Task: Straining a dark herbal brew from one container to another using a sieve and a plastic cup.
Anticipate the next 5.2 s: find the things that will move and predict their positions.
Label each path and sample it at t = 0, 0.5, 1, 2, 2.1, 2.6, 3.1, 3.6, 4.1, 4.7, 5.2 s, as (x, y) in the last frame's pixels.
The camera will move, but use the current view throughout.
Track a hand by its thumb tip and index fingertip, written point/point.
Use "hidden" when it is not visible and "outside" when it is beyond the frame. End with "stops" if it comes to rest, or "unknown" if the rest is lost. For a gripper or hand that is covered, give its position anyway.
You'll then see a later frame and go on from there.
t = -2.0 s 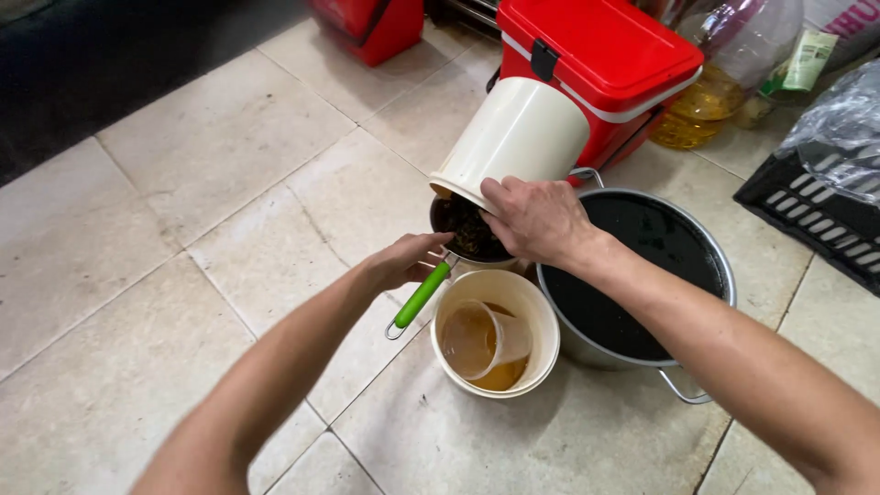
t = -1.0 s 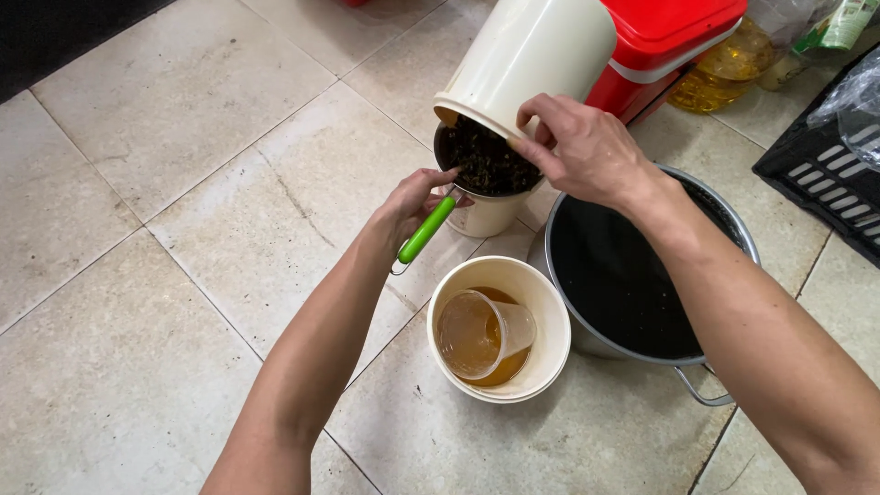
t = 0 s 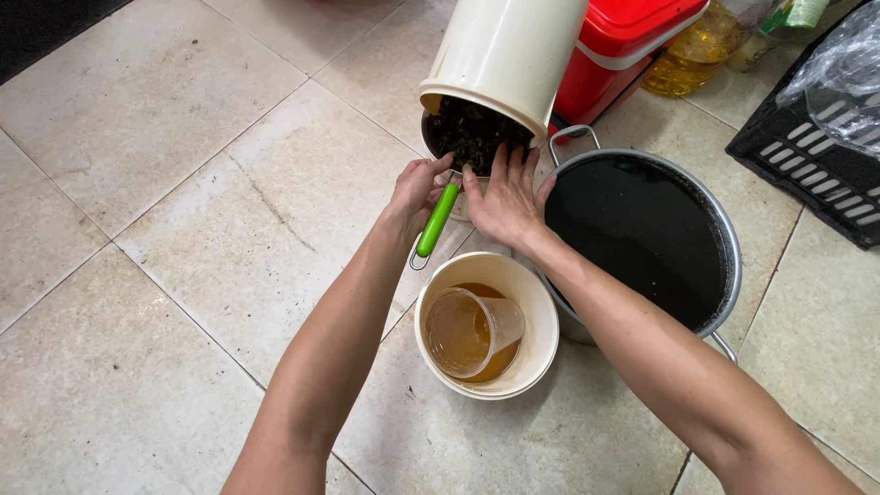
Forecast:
cream plastic tub with herb dregs: (505, 55) (496, 51) (501, 52) (529, 23) (529, 25) (526, 31) (553, 105) stops
left hand: (447, 154)/(438, 162) (447, 149)/(438, 159) (445, 155)/(438, 162) (447, 152)/(428, 136) (447, 149)/(427, 136) (452, 148)/(431, 139) (415, 150)/(384, 122) (442, 246)/(448, 156) outside outside/(445, 470) outside/(487, 493)
right hand: (466, 173)/(511, 137) (479, 152)/(481, 124) (481, 171)/(482, 147) (520, 122)/(533, 106) (519, 123)/(532, 108) (517, 134)/(534, 112) (569, 163)/(572, 139) (634, 230)/(630, 204) (568, 216)/(562, 203) (632, 201)/(622, 189) (486, 233)/(472, 197)

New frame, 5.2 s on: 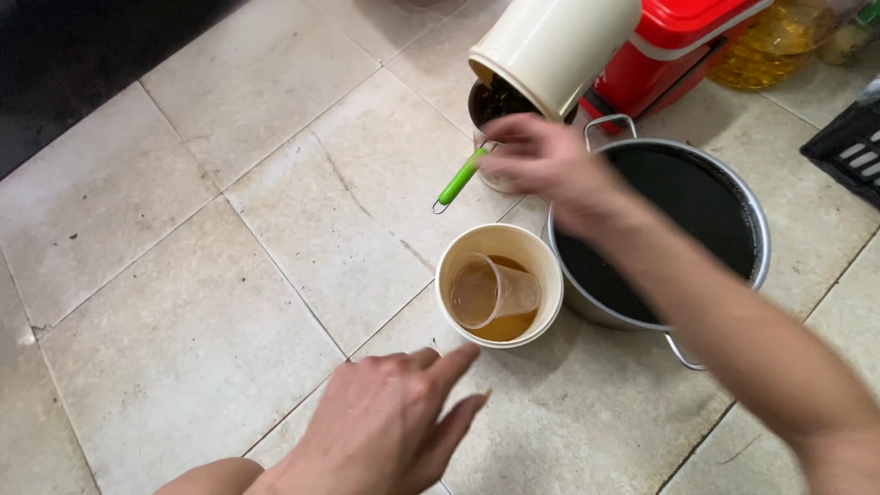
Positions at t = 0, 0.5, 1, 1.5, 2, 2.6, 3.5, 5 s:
clear plastic cup: (494, 290) (494, 290) (476, 284) (502, 257) (511, 260) (670, 178) (639, 211) (631, 206)
left hand: (475, 395)/(462, 358) (488, 429)/(484, 380) (451, 276)/(425, 283) (447, 241)/(444, 262) (440, 270)/(437, 267) (437, 239)/(430, 247) (437, 246)/(433, 249) (432, 249)/(433, 251)
right hand: (483, 162)/(480, 139) (452, 206)/(455, 203) (511, 300)/(471, 280) (531, 291)/(532, 268) (546, 282)/(550, 260) (685, 194)/(708, 168) (629, 244)/(632, 215) (668, 236)/(678, 221)

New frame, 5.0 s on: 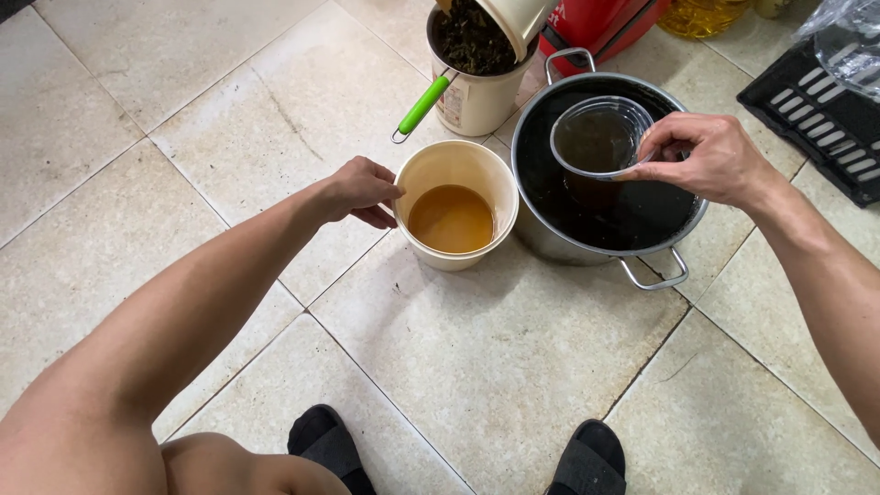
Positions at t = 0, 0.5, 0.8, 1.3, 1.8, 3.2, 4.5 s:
clear plastic cup: (600, 148) (547, 168) (543, 171) (528, 170) (531, 170) (613, 156) (618, 158)
right hand: (635, 172)/(644, 158) (585, 186)/(589, 165) (569, 194)/(574, 168) (530, 195)/(545, 170) (514, 177)/(525, 173) (612, 187)/(614, 162) (646, 185)/(655, 176)

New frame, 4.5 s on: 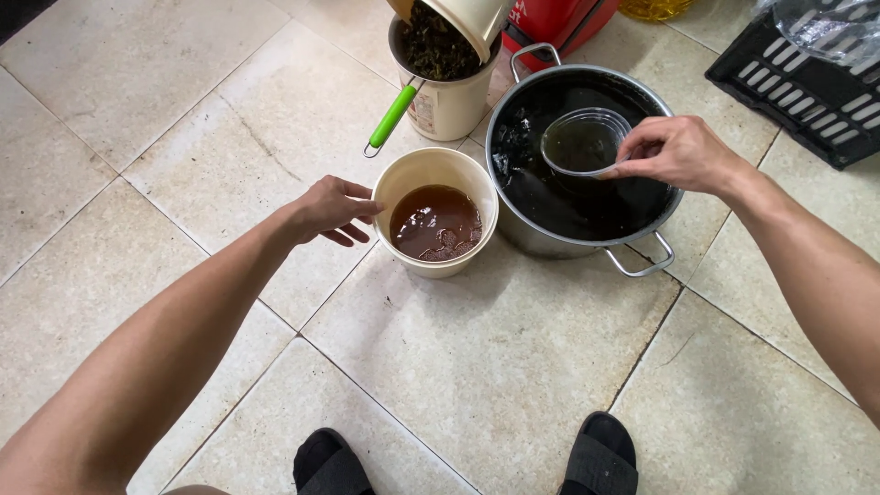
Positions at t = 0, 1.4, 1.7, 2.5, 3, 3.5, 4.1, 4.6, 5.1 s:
clear plastic cup: (587, 151) (504, 174) (494, 170) (503, 157) (566, 125) (595, 147) (577, 147) (568, 149) (589, 144)
right hand: (617, 176)/(625, 165) (523, 189)/(527, 166) (504, 192)/(521, 171) (465, 191)/(486, 184) (601, 144)/(621, 111) (597, 175)/(605, 151) (584, 176)/(590, 154) (582, 179)/(591, 159) (622, 170)/(628, 158)

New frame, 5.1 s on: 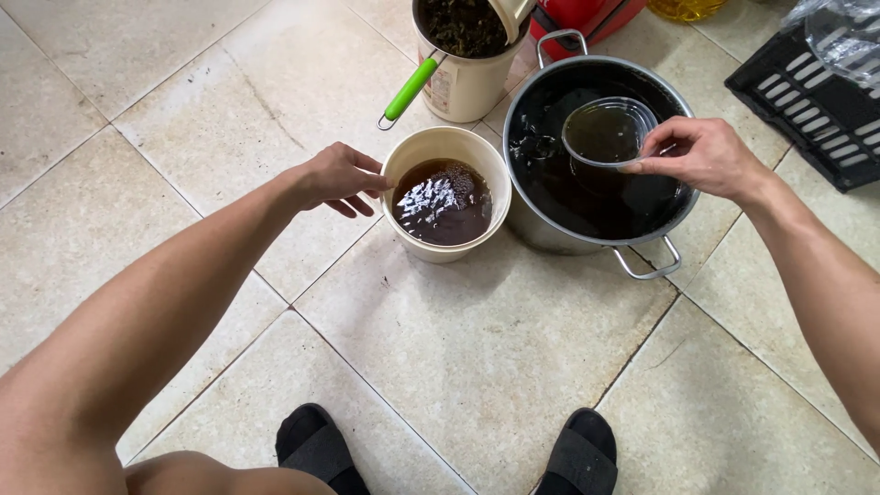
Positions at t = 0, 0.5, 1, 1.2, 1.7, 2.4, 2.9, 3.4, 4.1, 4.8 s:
clear plastic cup: (606, 139) (611, 144) (560, 137) (537, 146) (521, 156) (526, 150) (515, 153) (627, 129) (600, 149) (596, 144)
right hand: (637, 169)/(644, 157) (649, 173)/(656, 163) (609, 157)/(612, 142) (579, 164)/(583, 146) (526, 183)/(547, 153) (477, 169)/(508, 170) (518, 165)/(534, 167) (643, 155)/(672, 115) (600, 178)/(603, 151) (611, 178)/(624, 159)

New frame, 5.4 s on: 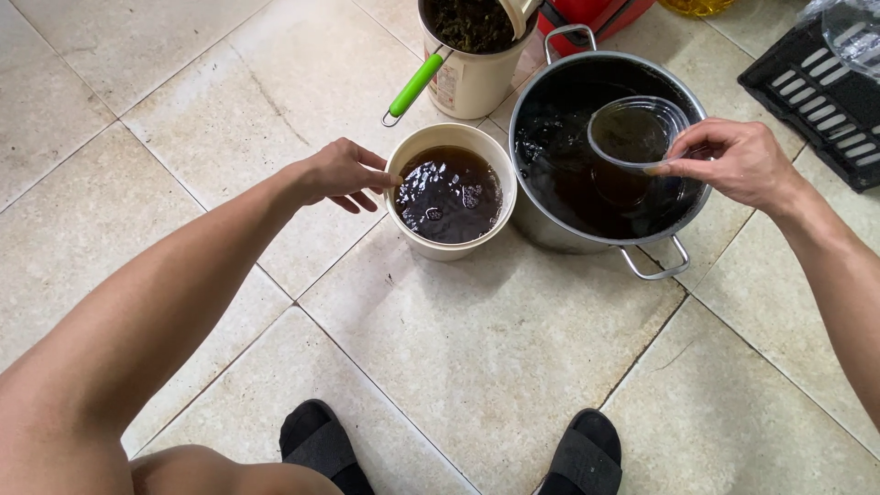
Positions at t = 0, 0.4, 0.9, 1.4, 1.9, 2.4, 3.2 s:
clear plastic cup: (635, 143) (633, 140) (587, 127) (537, 154) (538, 162) (530, 147) (672, 86)
left hand: (398, 180)/(394, 180) (395, 180)/(390, 178) (394, 180)/(386, 175) (395, 179)/(391, 178) (396, 182)/(389, 185) (395, 181)/(388, 183) (379, 169)/(367, 179)
right hand: (668, 170)/(670, 160) (668, 167)/(674, 161) (638, 151)/(643, 141) (563, 178)/(571, 151) (536, 165)/(533, 171) (473, 168)/(492, 154) (684, 119)/(725, 77)

